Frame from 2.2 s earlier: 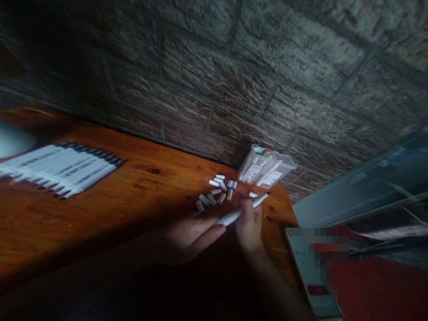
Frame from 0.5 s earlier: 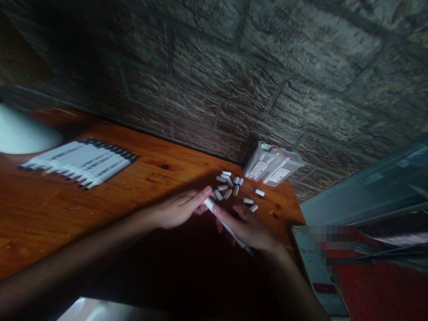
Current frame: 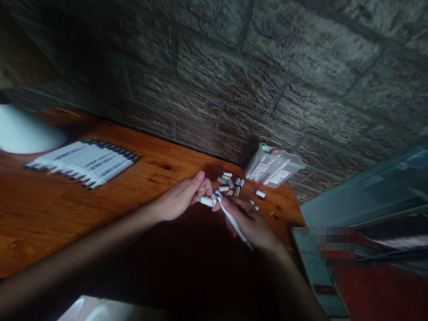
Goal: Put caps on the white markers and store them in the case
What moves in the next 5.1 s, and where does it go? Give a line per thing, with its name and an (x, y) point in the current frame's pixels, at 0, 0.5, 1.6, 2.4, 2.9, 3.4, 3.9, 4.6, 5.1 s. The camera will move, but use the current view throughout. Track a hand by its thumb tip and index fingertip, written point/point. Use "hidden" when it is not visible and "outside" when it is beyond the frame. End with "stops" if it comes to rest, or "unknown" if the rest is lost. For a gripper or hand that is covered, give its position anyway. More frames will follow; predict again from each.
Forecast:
white marker with green tip: (235, 223) (247, 212) (244, 222) (237, 213) (245, 197) (265, 198) (259, 210) (271, 211) (325, 141)
white cap with green end: (208, 202) (216, 241) (218, 189) (221, 192) (247, 174) (279, 186) (275, 198) (270, 186) (312, 148)
left hand: (207, 174)/(211, 199) (213, 252)/(217, 227) (218, 196)/(221, 189) (216, 193)/(228, 180) (210, 177)/(215, 174) (208, 176)/(212, 176) (208, 178)/(211, 175) (206, 176)/(210, 175) (208, 180)/(212, 179)
right hand: (223, 201)/(212, 210) (242, 186)/(232, 200) (230, 200)/(222, 211) (221, 204)/(217, 206) (246, 187)/(233, 185) (302, 182)/(267, 207) (289, 184)/(271, 214) (274, 180)/(273, 183) (299, 147)/(304, 158)

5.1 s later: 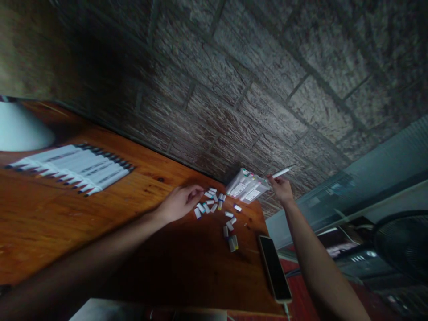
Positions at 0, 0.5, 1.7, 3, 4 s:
white marker with green tip: (282, 173) (260, 181) hidden hidden hidden
white marker with purple tip: hidden (109, 182) hidden (191, 182) (194, 184)
left hand: (203, 194)/(204, 193) (201, 210)/(200, 211) (124, 185)/(121, 181) (188, 182)/(195, 174) (190, 183)/(195, 179)
right hand: (267, 174)/(269, 183) (265, 177)/(265, 178) (194, 221)/(195, 225) (198, 221)/(196, 217) (229, 206)/(227, 205)

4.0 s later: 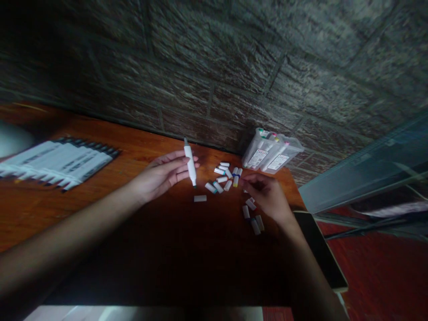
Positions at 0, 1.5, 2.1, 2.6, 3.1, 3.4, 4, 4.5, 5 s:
white marker with purple tip: (190, 163) (186, 174) (193, 193) (198, 201) (249, 182) (245, 185) (243, 198) (227, 215) (228, 211)
white cap with purple end: (200, 198) (200, 198) (200, 198) (200, 198) (207, 207) (210, 198) (200, 192) (196, 192) (188, 186)
left hand: (187, 162)/(192, 156) (192, 179)/(196, 169) (200, 194)/(205, 184) (206, 203)/(210, 195) (212, 214)/(218, 209) (210, 197)/(214, 190) (203, 178)/(200, 193) (201, 176)/(197, 192) (196, 168)/(192, 184)
right hand: (244, 183)/(241, 182) (207, 211)/(203, 209) (220, 190)/(218, 187) (213, 195)/(213, 192) (258, 169)/(258, 176) (252, 174)/(251, 168) (223, 197)/(222, 192) (208, 214)/(204, 204) (208, 213)/(206, 211)

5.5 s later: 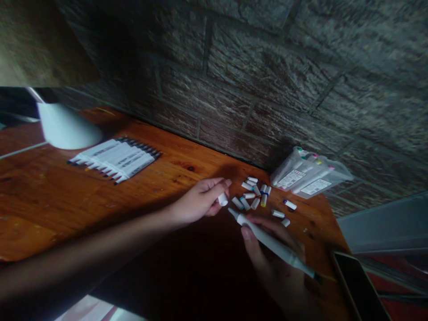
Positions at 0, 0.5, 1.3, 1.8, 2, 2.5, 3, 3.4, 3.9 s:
white marker with purple tip: (271, 243) (270, 228) (316, 200) (330, 200) (327, 200) (320, 201) (276, 208) (269, 213) (271, 212)
white cap with purple end: (223, 199) (232, 196) (233, 190) (229, 212) (228, 217) (228, 218) (234, 205) (242, 218) (248, 221)
left hand: (233, 183)/(227, 199) (237, 187)/(238, 201) (237, 198)/(237, 188) (233, 219)/(233, 210) (232, 219)/(227, 218) (232, 224)/(230, 224) (239, 214)/(238, 211) (241, 227)/(243, 222) (241, 227)/(244, 226)
right hand: (244, 232)/(246, 222) (249, 221)/(248, 206) (313, 191)/(302, 208) (332, 191)/(325, 216) (328, 191)/(322, 215) (318, 192)/(314, 215) (264, 204)/(260, 203) (251, 219)/(251, 214) (252, 214)/(251, 214)

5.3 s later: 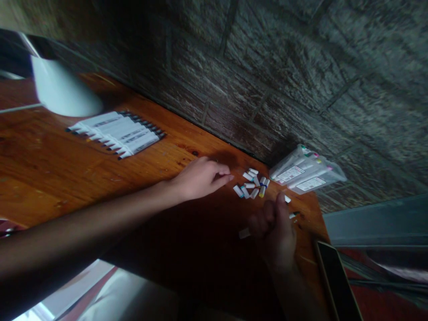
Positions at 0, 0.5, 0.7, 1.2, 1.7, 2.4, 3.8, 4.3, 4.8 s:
white marker with purple tip: (271, 225) (265, 214) (268, 213) (260, 202) (239, 163) (231, 163) (246, 204) (254, 226) (252, 202)
white cap with purple end: (245, 234) (241, 219) (244, 217) (242, 219) (239, 179) (226, 181) (266, 210) (266, 232) (267, 207)
left hand: (232, 178)/(228, 183) (241, 195)/(238, 200) (247, 214)/(245, 215) (250, 220)/(247, 221) (239, 170)/(246, 177) (233, 172)/(240, 170) (245, 212)/(244, 211) (240, 230)/(246, 224) (243, 204)/(249, 196)
right hand: (276, 195)/(271, 225) (266, 188)/(262, 215) (294, 190)/(274, 210) (273, 191)/(262, 194) (259, 183)/(254, 181) (280, 219)/(278, 216) (277, 194)/(261, 197) (286, 190)/(264, 207) (274, 189)/(267, 210)

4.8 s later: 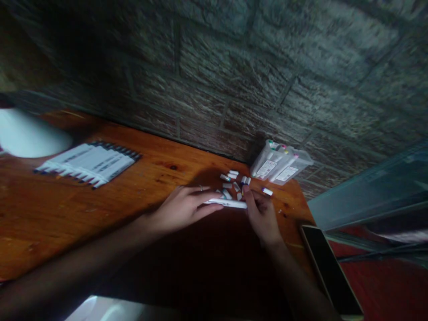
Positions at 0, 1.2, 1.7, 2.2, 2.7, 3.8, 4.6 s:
white marker with purple tip: (229, 203) (236, 190) (236, 186) (234, 183) (235, 179) (233, 184) (233, 186)
white cap with purple end: (243, 205) (256, 196) (256, 189) hidden hidden hidden hidden
white cap with purple end: hidden (200, 183) (206, 180) (205, 176) (205, 174) (207, 175) (210, 181)
left hand: (220, 208)/(226, 199) (214, 184)/(218, 185) (214, 189)/(217, 179) (213, 182)/(213, 174) (210, 179)/(211, 169) (210, 182)/(210, 171) (210, 180)/(211, 173)
right hand: (245, 187)/(245, 207) (261, 185)/(255, 196) (261, 185)/(256, 189) (260, 186)/(257, 184) (263, 186)/(259, 179) (259, 187)/(255, 186) (259, 190)/(257, 187)

